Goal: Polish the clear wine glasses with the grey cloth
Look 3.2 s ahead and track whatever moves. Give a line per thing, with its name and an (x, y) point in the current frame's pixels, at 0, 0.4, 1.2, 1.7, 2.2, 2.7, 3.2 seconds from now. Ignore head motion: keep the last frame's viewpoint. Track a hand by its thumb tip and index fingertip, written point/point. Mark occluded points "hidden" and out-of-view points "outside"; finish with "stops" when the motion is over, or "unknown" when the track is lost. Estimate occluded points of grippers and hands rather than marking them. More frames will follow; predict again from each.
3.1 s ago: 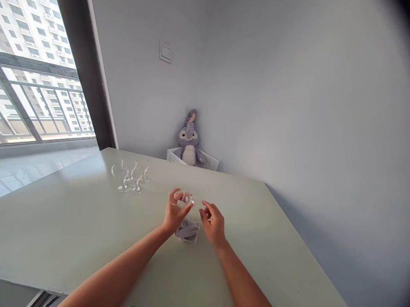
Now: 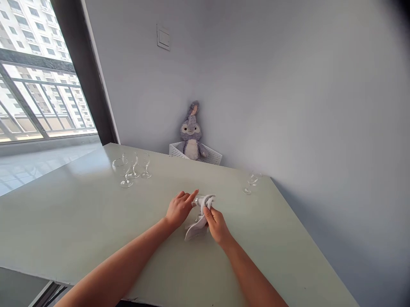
grey cloth: (201, 217) (205, 221) (209, 220) (211, 220) (209, 220) (220, 198) (215, 213)
clear wine glass: (197, 202) (202, 206) (195, 212) (195, 217) (199, 213) (194, 198) (212, 208)
left hand: (191, 203)/(197, 192) (198, 211)/(202, 200) (199, 212)/(198, 212) (200, 214)/(197, 219) (200, 216)/(195, 218) (189, 204)/(189, 205) (203, 213)/(207, 206)
right hand: (205, 208)/(199, 210) (213, 207)/(207, 216) (209, 213)/(207, 216) (210, 218)/(206, 218) (209, 226)/(206, 224) (211, 211)/(211, 204) (225, 197)/(216, 203)

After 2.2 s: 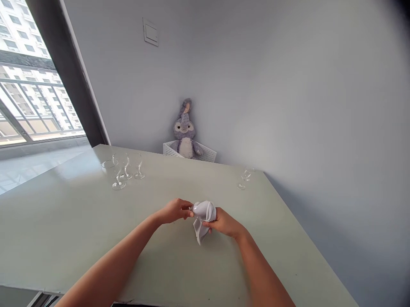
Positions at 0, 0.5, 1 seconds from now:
grey cloth: (204, 217) (213, 195) (209, 210)
clear wine glass: (192, 211) (187, 197) (205, 205)
left hand: (195, 214)/(190, 216) (184, 202)/(184, 204) (198, 211)/(202, 204)
right hand: (204, 223)/(201, 222) (206, 209)/(206, 201) (219, 193)/(211, 200)

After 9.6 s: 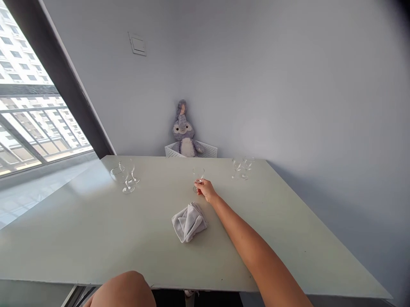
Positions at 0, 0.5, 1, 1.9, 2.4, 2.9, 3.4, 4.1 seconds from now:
grey cloth: (189, 223) (189, 223) (189, 223) (185, 220) (213, 194) (193, 204) (202, 201) (204, 201)
clear wine glass: (199, 179) (199, 179) (200, 179) (169, 181) (181, 184) (181, 189) (189, 189) (193, 189)
right hand: (195, 184)/(195, 182) (195, 185)/(195, 183) (196, 185)/(195, 183) (197, 224)/(189, 226) (215, 185)/(215, 187) (186, 196)/(186, 195) (197, 191)/(194, 193) (203, 191)/(198, 192)

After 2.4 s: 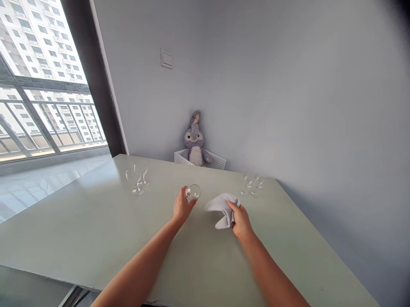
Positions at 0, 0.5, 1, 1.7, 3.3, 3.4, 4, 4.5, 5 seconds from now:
grey cloth: (224, 209) (203, 216) (213, 214) (217, 215) (222, 213) (216, 217) (199, 216) (200, 221) (194, 238)
clear wine glass: (192, 194) (193, 199) (202, 200) (209, 203) (217, 206) (216, 204) (188, 198) (182, 194) (208, 206)
left hand: (194, 199)/(188, 189) (194, 203)/(197, 191) (198, 204)/(208, 194) (209, 209)/(213, 196) (216, 215)/(212, 198) (216, 210)/(210, 197) (192, 195)/(191, 195) (181, 189)/(185, 193) (213, 216)/(208, 199)
right hand: (227, 200)/(227, 202) (198, 207)/(197, 205) (209, 204)/(205, 205) (216, 205)/(211, 205) (227, 201)/(214, 206) (221, 203)/(210, 207) (202, 220)/(196, 208) (199, 220)/(197, 212) (201, 217)/(198, 218)

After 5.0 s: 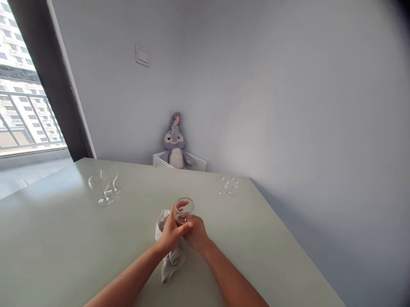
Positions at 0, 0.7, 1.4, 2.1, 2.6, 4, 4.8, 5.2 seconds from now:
grey cloth: (169, 252) (169, 252) (169, 252) (168, 244) (190, 230) (183, 232) (186, 234) (185, 239)
clear wine glass: (183, 211) (227, 192) stops
clear wine glass: (101, 189) (101, 189) (101, 189) (109, 190) (155, 195) (179, 216) (185, 216) (167, 236)
left hand: (190, 221)/(185, 204) (186, 214)/(185, 209) (123, 195)/(105, 196) (122, 191)/(114, 192) (160, 198)/(156, 197) (180, 216)/(187, 205) (180, 214)/(188, 210) (179, 236)/(173, 239)
right hand: (179, 224)/(175, 225) (224, 199)/(224, 198) (226, 205)/(229, 202) (160, 240)/(162, 239) (202, 215)/(201, 211) (188, 218)/(185, 223) (203, 220)/(194, 225) (189, 240)/(184, 237)

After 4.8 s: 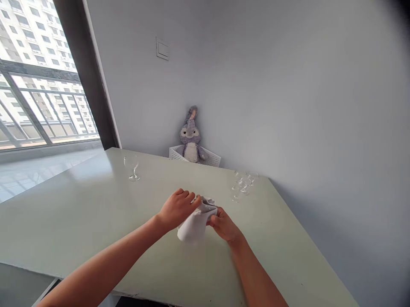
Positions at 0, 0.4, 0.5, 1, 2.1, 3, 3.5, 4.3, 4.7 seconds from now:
grey cloth: (196, 223) (195, 227) (198, 230) (188, 231) (208, 211) (205, 214) (204, 210) (206, 213) (215, 217)
clear wine glass: (196, 206) (177, 222) (185, 213) (173, 218) (193, 218) (212, 195) (199, 204) (188, 192) (194, 202)
left hand: (191, 203)/(199, 201) (189, 224)/(184, 226) (190, 218)/(188, 215) (182, 220)/(174, 225) (194, 224)/(195, 215) (206, 207)/(209, 195) (199, 198)/(196, 194) (189, 189)/(196, 192) (205, 211)/(200, 197)
right hand: (213, 212)/(204, 216) (198, 229)/(193, 225) (199, 221)/(196, 219) (189, 231)/(185, 229) (207, 205)/(200, 207) (206, 203)/(202, 205) (207, 204)/(206, 207) (211, 203)/(208, 201) (208, 205)/(198, 210)

